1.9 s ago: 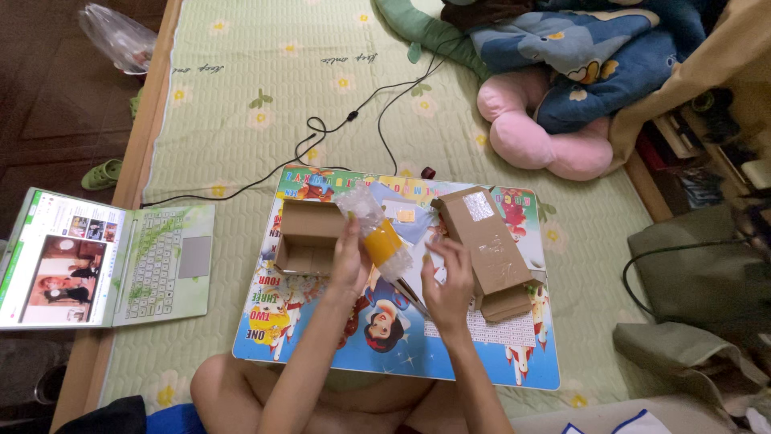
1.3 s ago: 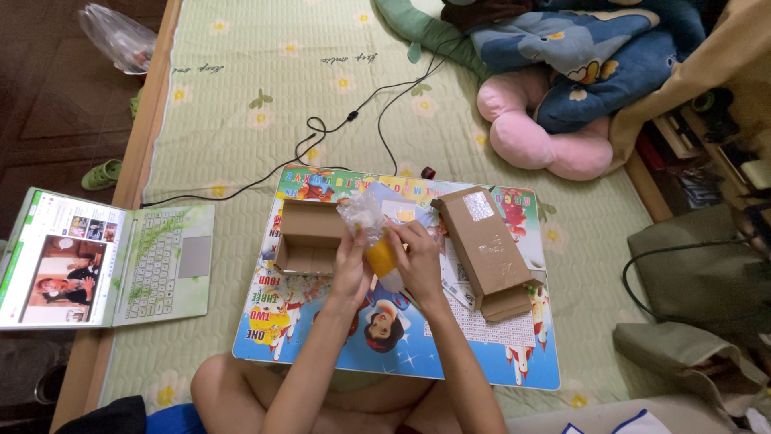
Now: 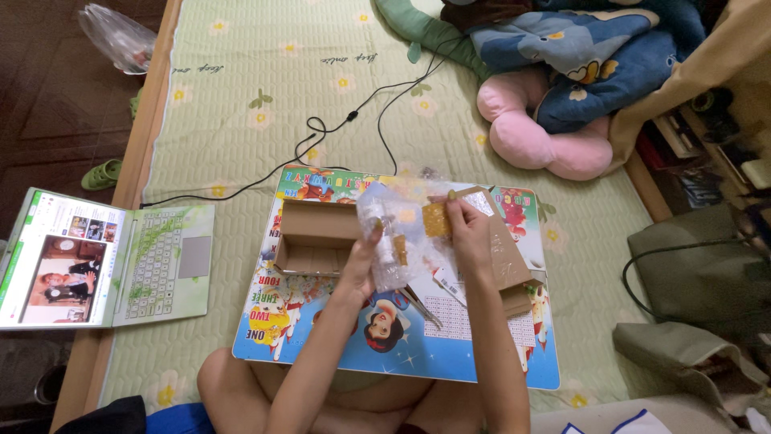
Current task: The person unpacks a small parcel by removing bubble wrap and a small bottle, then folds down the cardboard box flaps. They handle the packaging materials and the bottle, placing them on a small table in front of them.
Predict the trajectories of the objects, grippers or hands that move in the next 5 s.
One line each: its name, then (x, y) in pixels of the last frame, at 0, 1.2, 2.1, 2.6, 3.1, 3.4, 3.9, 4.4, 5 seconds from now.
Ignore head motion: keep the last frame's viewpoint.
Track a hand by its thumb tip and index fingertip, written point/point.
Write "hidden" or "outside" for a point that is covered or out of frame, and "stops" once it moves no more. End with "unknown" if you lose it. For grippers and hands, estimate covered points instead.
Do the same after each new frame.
bubble wrap with yellow tape: (407, 235) (410, 243) (434, 241) (439, 241) (471, 234) (465, 250) (460, 283) (464, 295) (483, 308)
small white bottle: (384, 247) (396, 255) (384, 245) (382, 244) (381, 240) (377, 235) (396, 227) (457, 282) (456, 276)
taped cardboard box with white label: (496, 250) (496, 250) (496, 250) (496, 250) (496, 250) (496, 250) (474, 223) (471, 219) (580, 163)
left hand: (378, 229)/(393, 222) (370, 242)/(399, 235) (372, 238)/(391, 232) (395, 249)/(391, 235) (381, 235)/(392, 226) (391, 245)/(383, 221) (404, 241)/(390, 212) (450, 301)/(448, 271) (455, 293)/(453, 266)
right hand: (451, 200)/(434, 202) (421, 231)/(432, 218) (453, 224)/(460, 214) (459, 227)/(466, 215) (495, 223)/(507, 214) (494, 240)/(536, 212) (468, 219)/(507, 203) (451, 242)/(501, 191) (533, 171)/(607, 121)

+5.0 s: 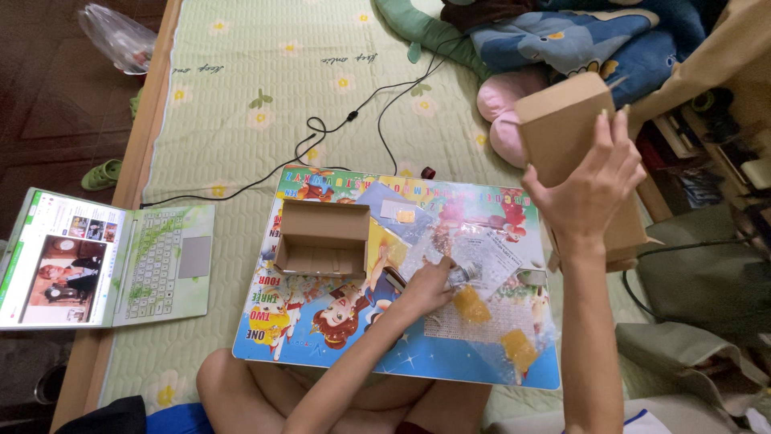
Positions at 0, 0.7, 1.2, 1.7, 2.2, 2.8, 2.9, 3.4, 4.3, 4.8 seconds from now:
bubble wrap with yellow tape: (482, 307) (461, 316) stops
small white bottle: (455, 276) (399, 248) (389, 251) (387, 249) (386, 239) (392, 239) (393, 239) (396, 241) (396, 255) (396, 260)
taped cardboard box with white label: (578, 163) (486, 268) stops
left hand: (454, 293)/(452, 266) (403, 261)/(390, 240) (390, 252)/(391, 215) (387, 248)/(397, 223) (376, 221)/(394, 218) (381, 218)/(399, 212) (384, 215)/(403, 211) (386, 224)/(403, 223) (331, 188)/(365, 192) (350, 207)/(378, 212)
right hand: (532, 171)/(605, 121) (456, 255)/(501, 221) (407, 258)/(397, 248) (391, 276)/(383, 256) (384, 264)/(385, 249) (386, 263)/(398, 242) (387, 265)/(401, 239) (393, 259)/(390, 251) (385, 266)/(392, 248) (390, 276)/(390, 254)

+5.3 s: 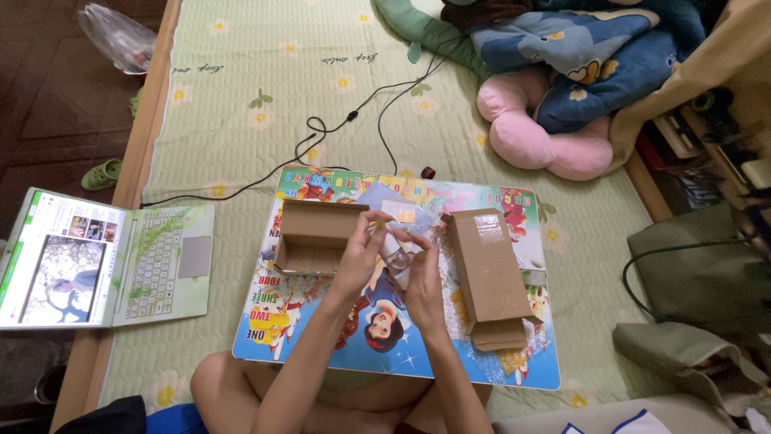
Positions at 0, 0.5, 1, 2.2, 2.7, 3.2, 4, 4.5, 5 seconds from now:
small white bottle: (395, 257) (391, 247) (388, 239) (283, 202) (290, 204) stops
open cardboard box: (318, 237) (318, 237) (318, 237) (365, 233) (382, 222) (384, 230) (387, 250) stops
left hand: (377, 223)/(390, 218) (378, 228)/(387, 220) (389, 232)/(384, 212) (297, 203)/(283, 186) (316, 231)/(295, 221) (368, 255)/(359, 237) (359, 251)/(371, 247) (360, 257)/(362, 234) (355, 266)/(358, 228)
right hand: (417, 253)/(405, 239) (415, 255)/(408, 235) (416, 242)/(411, 226) (412, 238)/(407, 244) (425, 243)/(417, 249) (413, 261)/(415, 254) (375, 213)/(377, 193) (384, 206)/(384, 201) (356, 239)/(364, 226)

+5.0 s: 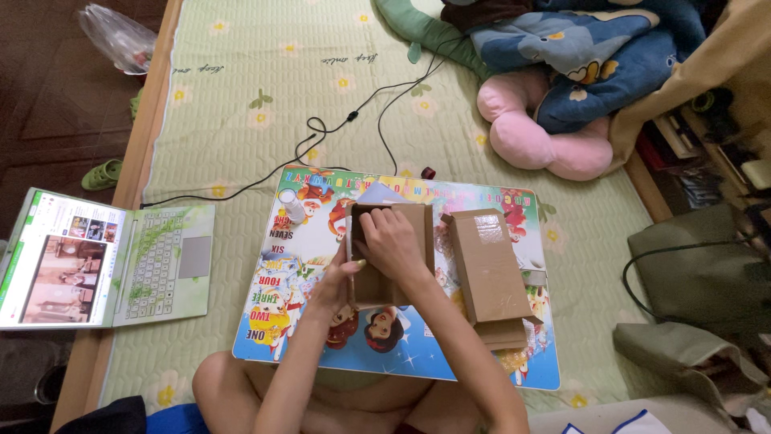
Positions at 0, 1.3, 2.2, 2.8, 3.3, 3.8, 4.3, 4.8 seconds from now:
open cardboard box: (390, 256) (377, 256) (340, 226) (369, 217) (393, 213) (400, 213) (343, 217) (339, 224)
left hand: (355, 266)/(359, 228) (360, 254)/(351, 230) (360, 261)/(358, 252) (365, 252)/(367, 251) (378, 260)/(371, 267) (385, 263)/(377, 265) (336, 240)/(338, 235) (322, 236)/(327, 228)
right hand: (356, 239)/(365, 226) (363, 218)/(365, 207) (376, 236)/(390, 220) (388, 241)/(387, 224) (391, 235)/(401, 218) (389, 224)/(404, 210) (394, 236)/(383, 248) (409, 261)/(417, 242)

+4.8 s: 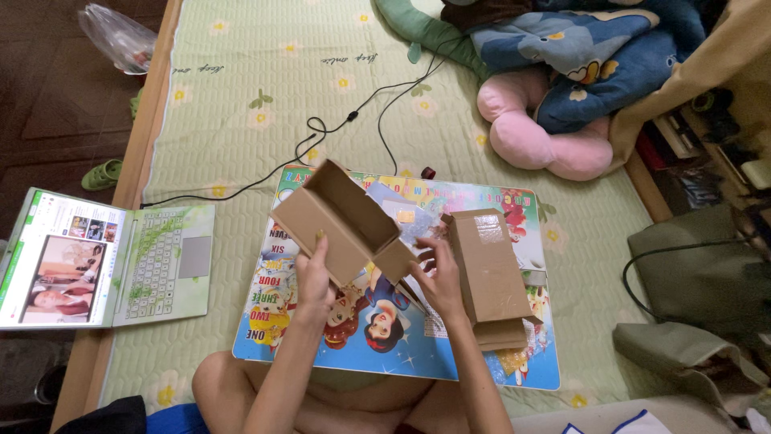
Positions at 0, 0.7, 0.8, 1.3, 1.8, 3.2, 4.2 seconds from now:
open cardboard box: (339, 224) (336, 227) (344, 233) (365, 246) (349, 260) (385, 211) (374, 234)
left hand: (321, 236)/(327, 228) (319, 240)/(321, 231) (327, 243)/(329, 234) (349, 254)/(350, 246) (365, 226)/(349, 191) (370, 276)/(359, 256) (342, 247)/(344, 235)
right hand: (408, 261)/(417, 242) (418, 260)/(417, 254) (428, 250)/(428, 243) (393, 216)/(408, 190) (375, 243)/(385, 212) (430, 214)/(438, 207) (400, 220)/(425, 194)

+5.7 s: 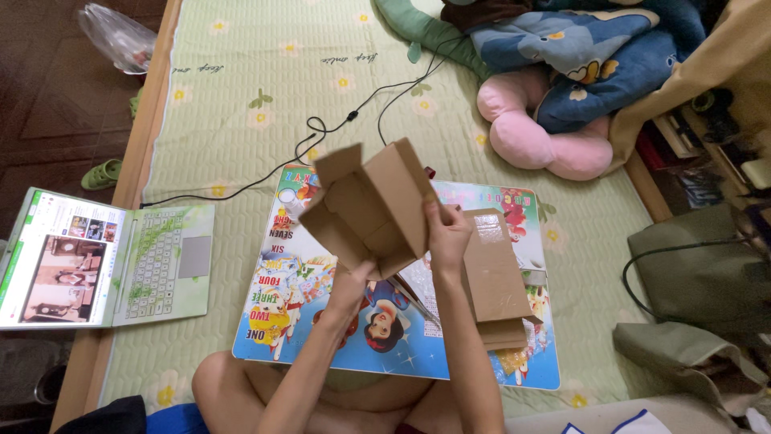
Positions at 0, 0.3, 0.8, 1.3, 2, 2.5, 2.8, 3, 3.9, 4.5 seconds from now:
open cardboard box: (371, 211) (367, 201) (373, 198) (389, 221) (397, 217) (379, 216) (395, 214) (401, 218) (349, 175) (315, 171)
left hand: (370, 258)/(372, 248) (348, 233)/(347, 222) (361, 240)/(356, 232) (362, 252)/(361, 246) (362, 248)/(360, 237) (348, 241)/(346, 237) (352, 235)/(352, 216) (347, 237)/(344, 217) (334, 234)/(341, 250) (306, 234)/(320, 245)
right hand: (429, 197)/(430, 203) (380, 251)/(382, 241) (376, 256)/(384, 229) (377, 278)/(385, 271) (378, 271)/(368, 245) (363, 248)/(363, 235) (378, 236)/(377, 224) (380, 230)/(380, 223) (430, 210)/(427, 209) (413, 257)/(432, 235)

